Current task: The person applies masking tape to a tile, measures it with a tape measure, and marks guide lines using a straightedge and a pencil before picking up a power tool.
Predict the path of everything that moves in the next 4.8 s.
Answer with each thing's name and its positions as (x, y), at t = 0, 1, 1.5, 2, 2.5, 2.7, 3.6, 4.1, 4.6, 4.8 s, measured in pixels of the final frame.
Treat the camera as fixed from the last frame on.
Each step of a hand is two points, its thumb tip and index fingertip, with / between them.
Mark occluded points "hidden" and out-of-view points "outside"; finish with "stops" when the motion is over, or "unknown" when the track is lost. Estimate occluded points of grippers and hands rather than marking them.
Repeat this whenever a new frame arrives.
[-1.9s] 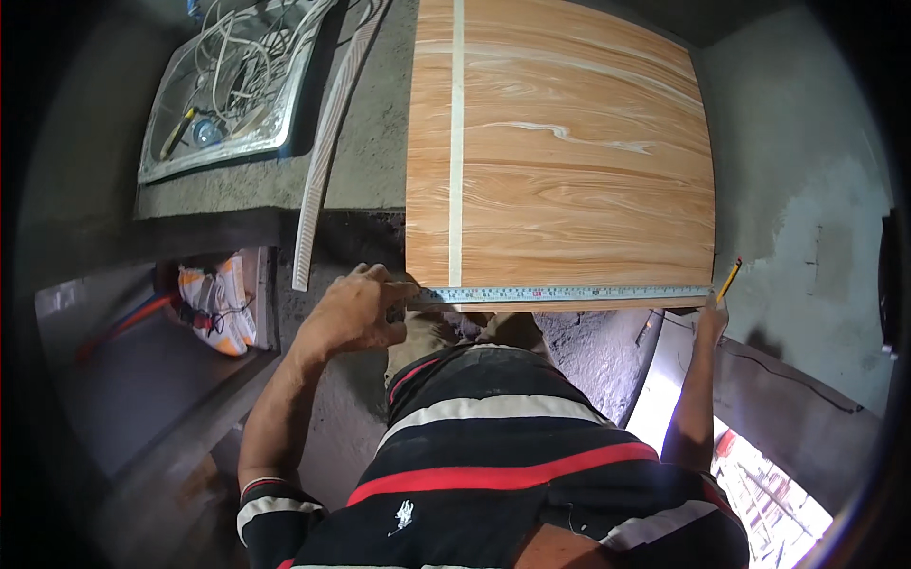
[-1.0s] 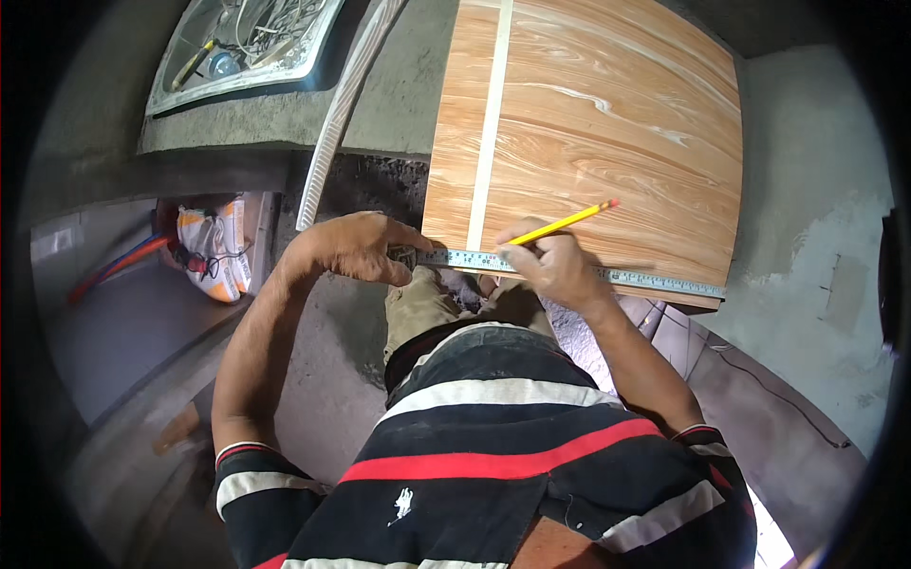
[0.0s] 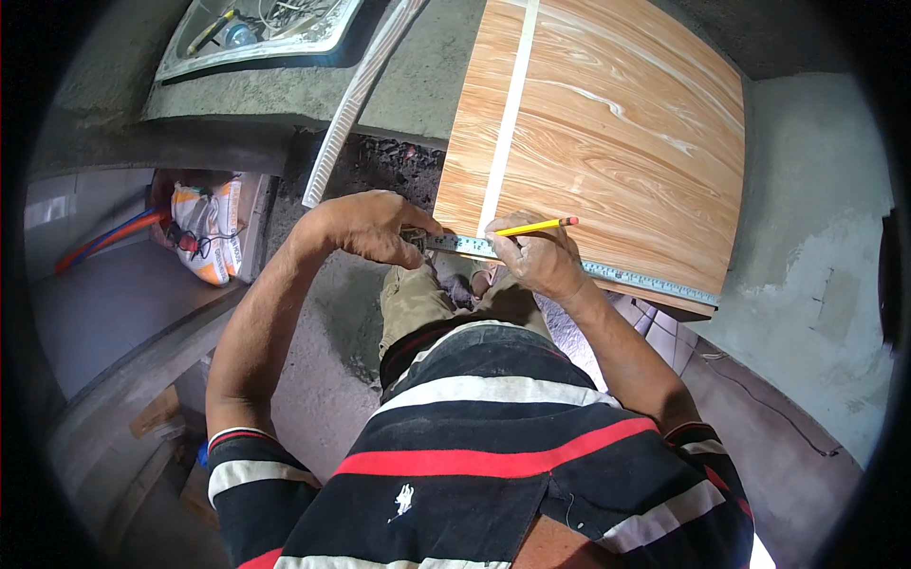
yellow and black tape measure: (414, 239) (414, 240) (413, 238) (463, 167) (258, 64) (281, 54) (303, 12) stops
yellow pencil: (531, 228) (528, 233) (593, 230) (519, 138) (720, 94) (685, 99) (665, 142) (632, 71) (582, 12) (564, 12)
long patterned straightedge strip: (354, 97) (354, 97) (354, 97) (354, 97) (354, 97) (354, 97) (394, 12) outside (546, 88) (540, 86)
left hand: (406, 268)/(427, 229) (410, 271)/(431, 231) (408, 274)/(432, 229) (464, 206)/(468, 125) (294, 66)/(263, 56) (296, 58)/(270, 41) (340, 160)/(316, 137) (386, 217)/(363, 201) (506, 240)/(483, 213) (511, 232)/(487, 203)
right hand: (501, 255)/(493, 236) (497, 247)/(493, 239) (566, 242)/(559, 237) (533, 127)/(534, 109) (668, 90)/(650, 82) (667, 117)/(653, 115) (659, 162)/(659, 172) (626, 96)/(626, 107) (566, 32)/(567, 34) (557, 34)/(565, 30)

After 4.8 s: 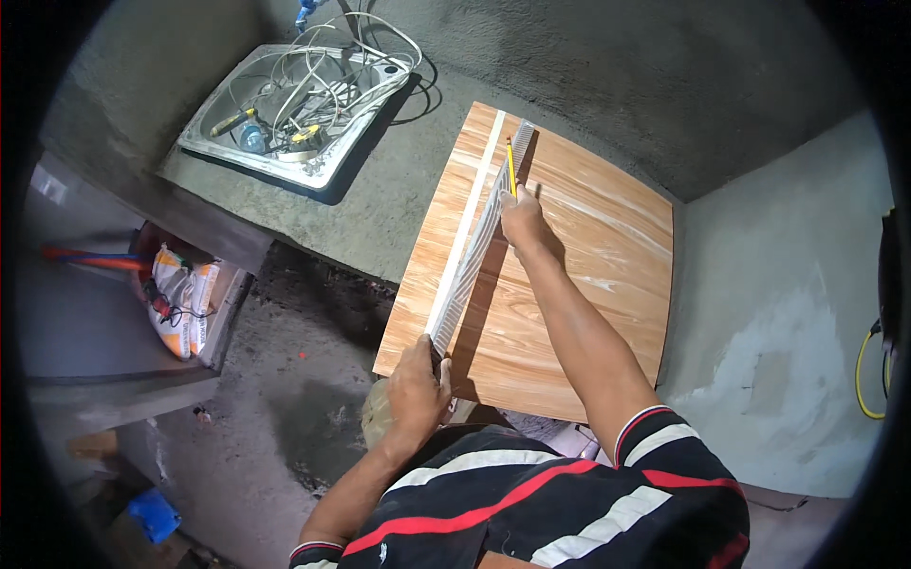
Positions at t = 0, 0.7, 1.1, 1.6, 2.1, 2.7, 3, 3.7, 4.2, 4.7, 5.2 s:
yellow pencil: (512, 169) (487, 165) (484, 168) (482, 170) (484, 163) stops
long patterned straightedge strip: (478, 242) (473, 228) (473, 230) (473, 230) (470, 261) (473, 262) (474, 263) (469, 255) (468, 254) (469, 258) (474, 261)
left hand: (445, 362)/(427, 337) (450, 352)/(435, 329) (447, 353)/(433, 329) (443, 353)/(429, 331) (429, 403)/(422, 390) (431, 381)/(437, 386) stops
right hand: (503, 190)/(513, 185) (484, 186)/(505, 176) (482, 188)/(504, 178) (480, 187)/(498, 180) (481, 179)/(500, 176) (483, 179)/(502, 175) (484, 179)/(503, 175) (478, 182)/(499, 177) (483, 182)/(501, 177) stops

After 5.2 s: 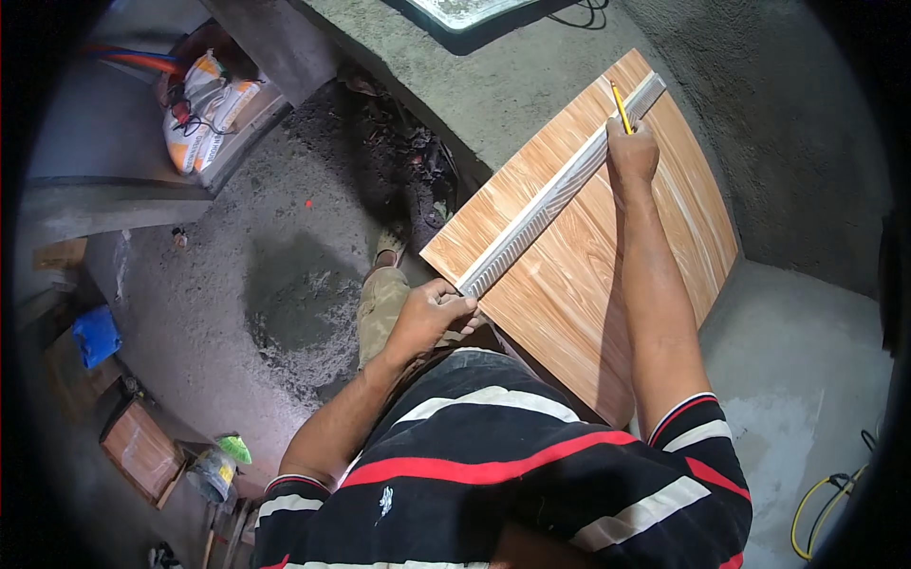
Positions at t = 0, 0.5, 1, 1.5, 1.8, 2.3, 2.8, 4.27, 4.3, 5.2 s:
yellow pencil: (621, 108) (621, 107) (613, 107) (618, 109) (620, 109) (618, 114) (699, 88) (675, 63) (672, 64) (691, 81)
long patterned straightedge strip: (561, 191) (562, 190) (556, 182) (581, 162) (582, 158) (585, 154) (603, 148) (599, 147) (597, 147) (591, 154)
left hand: (473, 298)/(472, 297) (472, 298)/(472, 299) (458, 300)/(455, 303) (534, 257)/(538, 218) (577, 218)/(583, 189) (601, 184)/(608, 154) (609, 178)/(613, 150) (608, 182)/(608, 155) (607, 181)/(607, 154) (613, 177)/(607, 157)
right hand: (616, 119)/(629, 128) (617, 120)/(629, 127) (607, 118)/(620, 126) (611, 122)/(626, 128) (613, 124)/(630, 130) (613, 123)/(629, 128) (684, 95)/(678, 105) (660, 65)/(664, 79) (659, 65)/(663, 80) (665, 75)/(662, 82)

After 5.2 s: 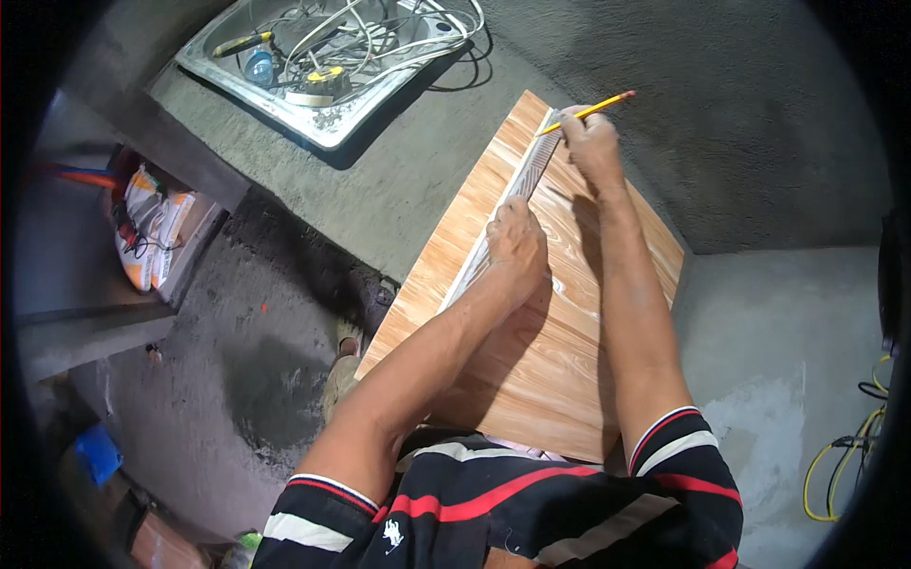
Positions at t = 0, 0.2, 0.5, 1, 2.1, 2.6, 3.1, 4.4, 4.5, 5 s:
yellow pencil: (587, 112) (558, 129) (468, 253) (422, 356) (473, 248) (494, 196) (517, 167) (565, 89) (568, 89) (596, 82)
long patterned straightedge strip: (501, 222) (490, 246) (478, 265) (495, 255) (483, 265) (481, 261) (491, 245) (495, 231) stops
left hand: (528, 238)/(518, 219) (536, 241)/(525, 221) (545, 267)/(529, 234) (551, 259)/(527, 219) (542, 254)/(538, 230) (548, 275)/(529, 252) (547, 262)/(524, 222) stops
right hand: (557, 117)/(557, 122) (545, 132)/(537, 140) (466, 258)/(462, 257) (418, 368)/(412, 356) (466, 255)/(472, 248) (490, 200)/(500, 199) (510, 167)/(521, 173) (557, 90)/(564, 94) (559, 87)/(567, 91) (594, 75)/(601, 88)

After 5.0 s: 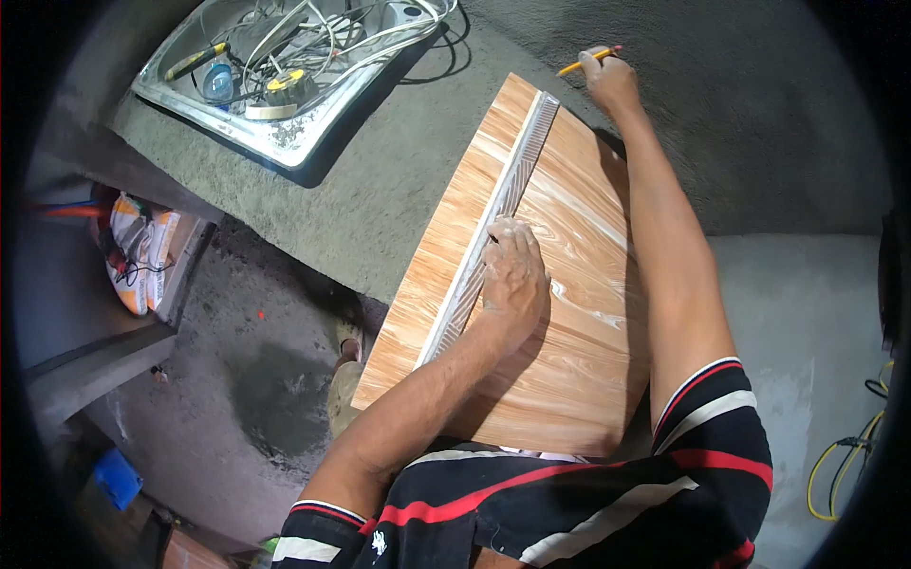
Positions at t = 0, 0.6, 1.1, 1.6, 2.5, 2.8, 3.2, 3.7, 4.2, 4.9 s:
yellow pencil: (588, 61) (657, 245) (647, 311) (633, 297) (685, 338) (686, 333) (670, 318) (678, 326) (689, 340) (689, 340)
long patterned straightedge strip: (488, 230) (490, 219) (475, 217) (405, 184) (403, 146) (384, 192) (405, 169) (405, 169) (397, 160) (390, 180)
left hand: (541, 271)/(518, 223) (487, 235)/(482, 225) (478, 212)/(465, 202) (411, 175)/(403, 169) (402, 158)/(384, 146) (379, 206)/(357, 179) (312, 266)/(293, 246) (301, 294)/(283, 277) (345, 289)/(350, 295) (265, 296)/(271, 292)
right hand: (586, 54)/(594, 67) (638, 238)/(642, 234) (629, 305)/(637, 295) (619, 295)/(626, 283) (666, 336)/(673, 329) (674, 335)/(682, 325) (664, 328)/(662, 322) (663, 295)/(673, 283) (600, 278)/(613, 260) (534, 310)/(554, 295)

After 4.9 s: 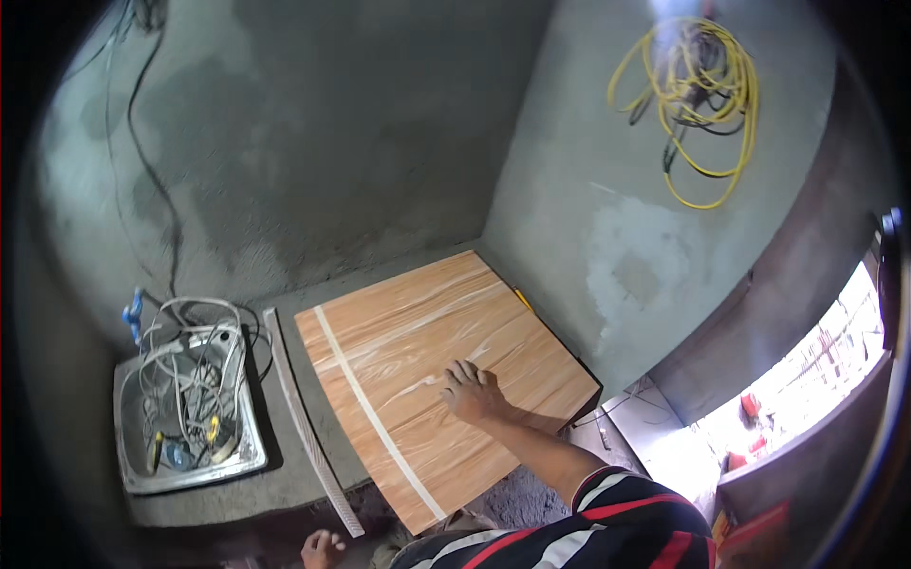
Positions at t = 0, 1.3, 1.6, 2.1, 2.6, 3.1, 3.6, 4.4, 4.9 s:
left hand: (327, 528)/(328, 525) (403, 488)/(409, 490) (405, 485)/(409, 487) (407, 487)/(411, 494) (410, 488)/(414, 492) (414, 510)/(419, 513) (344, 533)/(336, 525) outside outside
right hand: (459, 391)/(460, 372) (469, 383)/(471, 361) (465, 381)/(468, 362) (402, 350)/(405, 361) (409, 353)/(414, 363) (409, 353)/(416, 366) (409, 352)/(415, 363) (244, 478)/(255, 481) outside

